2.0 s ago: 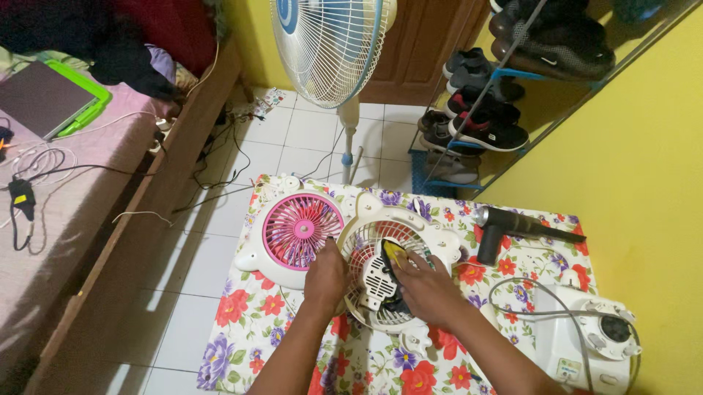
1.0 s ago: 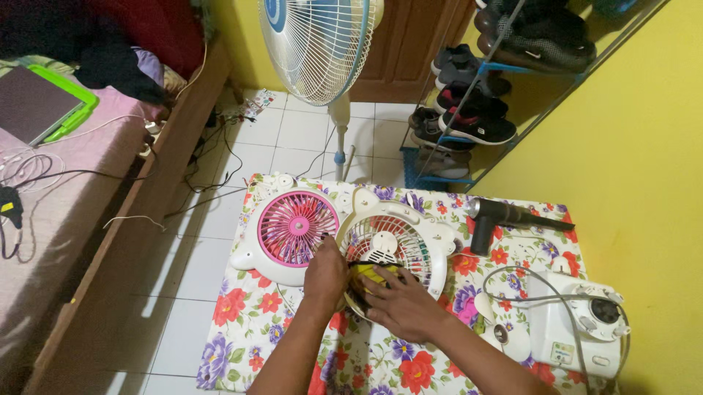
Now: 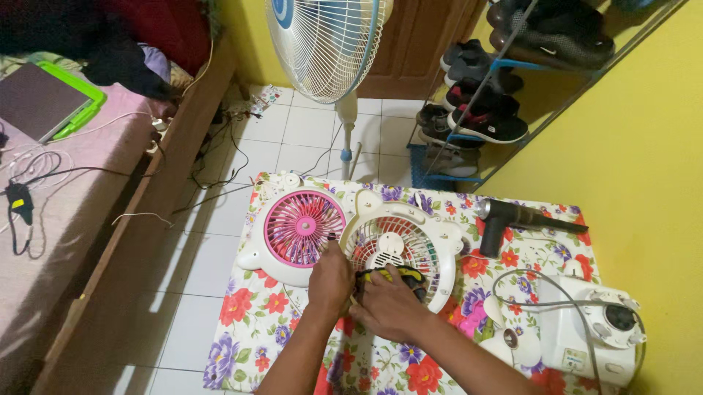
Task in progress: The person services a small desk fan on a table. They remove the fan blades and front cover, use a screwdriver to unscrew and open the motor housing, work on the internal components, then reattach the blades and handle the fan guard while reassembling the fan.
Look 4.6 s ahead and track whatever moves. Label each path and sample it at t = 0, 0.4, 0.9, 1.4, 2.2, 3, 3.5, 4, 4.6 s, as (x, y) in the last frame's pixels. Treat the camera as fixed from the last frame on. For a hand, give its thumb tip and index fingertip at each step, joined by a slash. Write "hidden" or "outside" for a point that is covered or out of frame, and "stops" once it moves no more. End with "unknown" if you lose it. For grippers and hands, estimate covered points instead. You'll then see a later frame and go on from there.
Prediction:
yellow and black cleaning cloth: (395, 278) (394, 287) (399, 286) (409, 263) (400, 301) (403, 285) (402, 288) (399, 265) (399, 283)
left hand: (344, 261)/(336, 253) (341, 262)/(333, 254) (340, 260)/(332, 252) (357, 263)/(329, 230) (375, 294)/(379, 249) (378, 297)/(383, 250) stops
right hand: (350, 309)/(367, 304) (391, 315)/(388, 312) (390, 309)/(395, 310) (407, 267)/(406, 256) (403, 243)/(400, 255) (418, 219)/(392, 242) (414, 231)/(392, 254) (420, 234)/(415, 250) (405, 228)/(394, 244)

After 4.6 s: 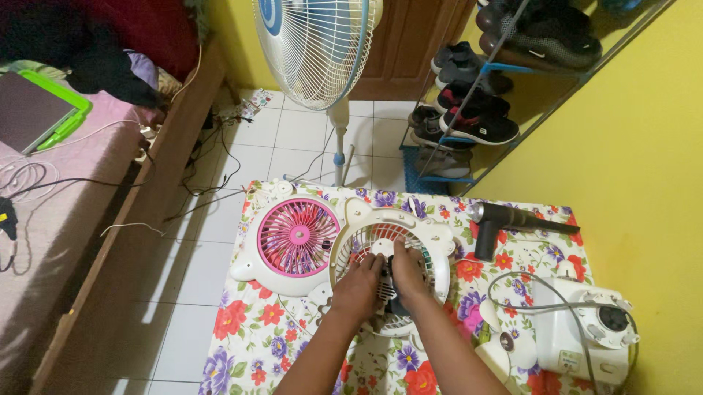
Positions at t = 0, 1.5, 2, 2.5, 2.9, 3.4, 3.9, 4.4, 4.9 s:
yellow and black cleaning cloth: (395, 287) (392, 295) (397, 306) (438, 244) (438, 270) (442, 264) (457, 251) (446, 244) (458, 271)
right hand: (400, 233)/(390, 248) (404, 254)/(385, 261) (394, 291)/(388, 277) (420, 279)/(429, 246) (447, 300)/(436, 281) (454, 291)/(429, 271) (462, 244)/(466, 220) (453, 267)/(440, 236) (471, 246)/(464, 242)

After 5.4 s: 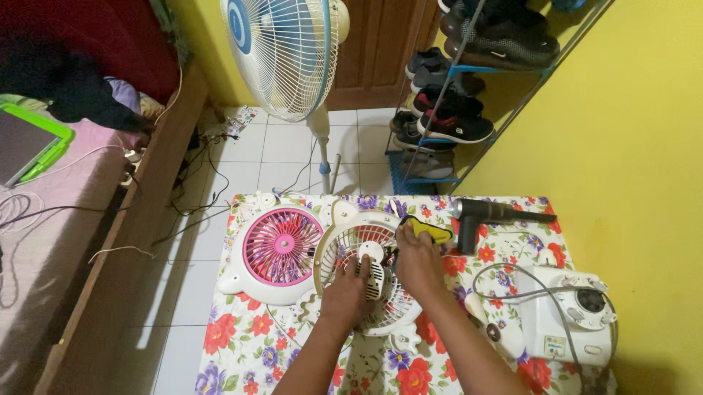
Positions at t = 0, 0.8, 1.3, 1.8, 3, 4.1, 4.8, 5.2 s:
yellow and black cleaning cloth: (424, 233) (413, 244) (409, 245) (410, 270) (417, 247) (414, 281) (420, 270) (456, 268)
right hand: (405, 251)/(399, 227) (415, 251)/(414, 237) (408, 259)/(400, 256) (411, 272)/(407, 272) (407, 258)/(415, 229) (422, 286)/(419, 270) (428, 277)/(428, 263) (457, 265)/(467, 257)

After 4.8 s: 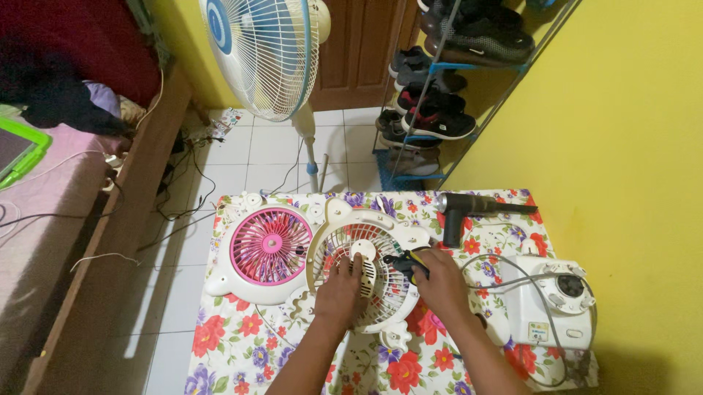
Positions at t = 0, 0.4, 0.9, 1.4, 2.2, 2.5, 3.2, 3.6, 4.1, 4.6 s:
yellow and black cleaning cloth: (409, 264) (444, 261) (400, 311) (411, 300) (382, 316) (372, 317) (362, 312) (327, 275) (327, 274) (354, 239)
left hand: (365, 305)/(357, 253) (366, 305)/(358, 254) (371, 304)/(360, 254) (375, 304)/(362, 256) (371, 301)/(358, 252) (369, 300)/(356, 251) (313, 273)/(315, 283) (314, 280)/(327, 277) (320, 279)/(322, 287) (325, 276)/(322, 250)
right hand: (416, 271)/(416, 257) (444, 258)/(454, 250) (400, 321)/(400, 308) (405, 311)/(413, 302) (383, 327)/(384, 320) (370, 329)/(367, 313) (357, 320)/(357, 310) (323, 279)/(325, 265) (328, 276)/(322, 262) (344, 234)/(352, 222)

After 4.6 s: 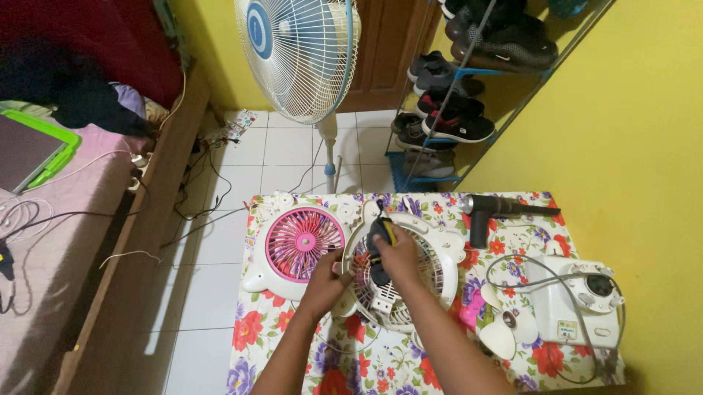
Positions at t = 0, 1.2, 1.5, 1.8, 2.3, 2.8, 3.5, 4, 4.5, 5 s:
yellow and black cleaning cloth: (380, 239) (354, 262) (383, 211) (381, 232) (368, 228) (376, 216) (367, 220) (378, 233) (371, 223) (369, 233)
right hand: (371, 233)/(377, 222) (353, 260)/(358, 247) (375, 228)/(381, 208) (381, 256)/(379, 223) (374, 254)/(362, 228) (375, 242)/(373, 211) (370, 249)/(364, 215) (381, 250)/(378, 224) (374, 248)/(367, 217) (361, 259)/(368, 224)

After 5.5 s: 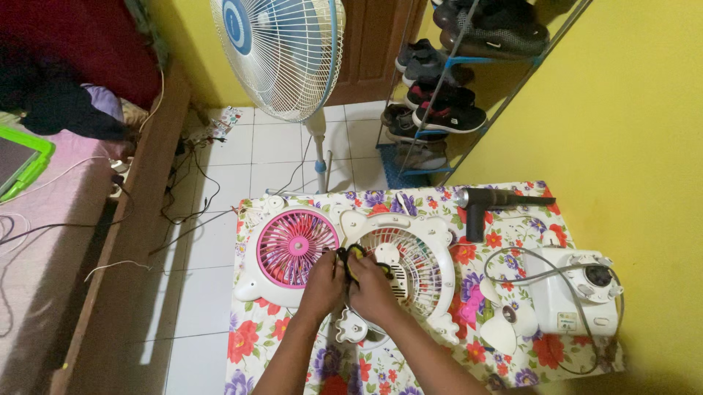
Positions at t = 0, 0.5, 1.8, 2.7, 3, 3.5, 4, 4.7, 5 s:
yellow and black cleaning cloth: (355, 258) (362, 248) (353, 290) (371, 270) (350, 268) (351, 270) (433, 259) (446, 266) (446, 266)
white rear fan guard with motor housing: (397, 271) (395, 272) (394, 272) (395, 271) (392, 271) (389, 271) (386, 270) (378, 268) (374, 267)
left hand: (340, 261)/(339, 262) (337, 265)/(338, 261) (335, 266)/(336, 262) (337, 270)/(337, 261) (338, 267)/(338, 260) (337, 269)/(335, 262) (330, 258)/(321, 245) (371, 255)/(366, 241) (381, 260)/(376, 245)
right hand: (354, 282)/(351, 254) (348, 264)/(357, 237) (364, 311)/(355, 293) (379, 259)/(373, 242) (356, 288)/(351, 265) (352, 286)/(347, 258) (448, 269)/(449, 246) (470, 257)/(472, 246) (475, 292)/(491, 282)

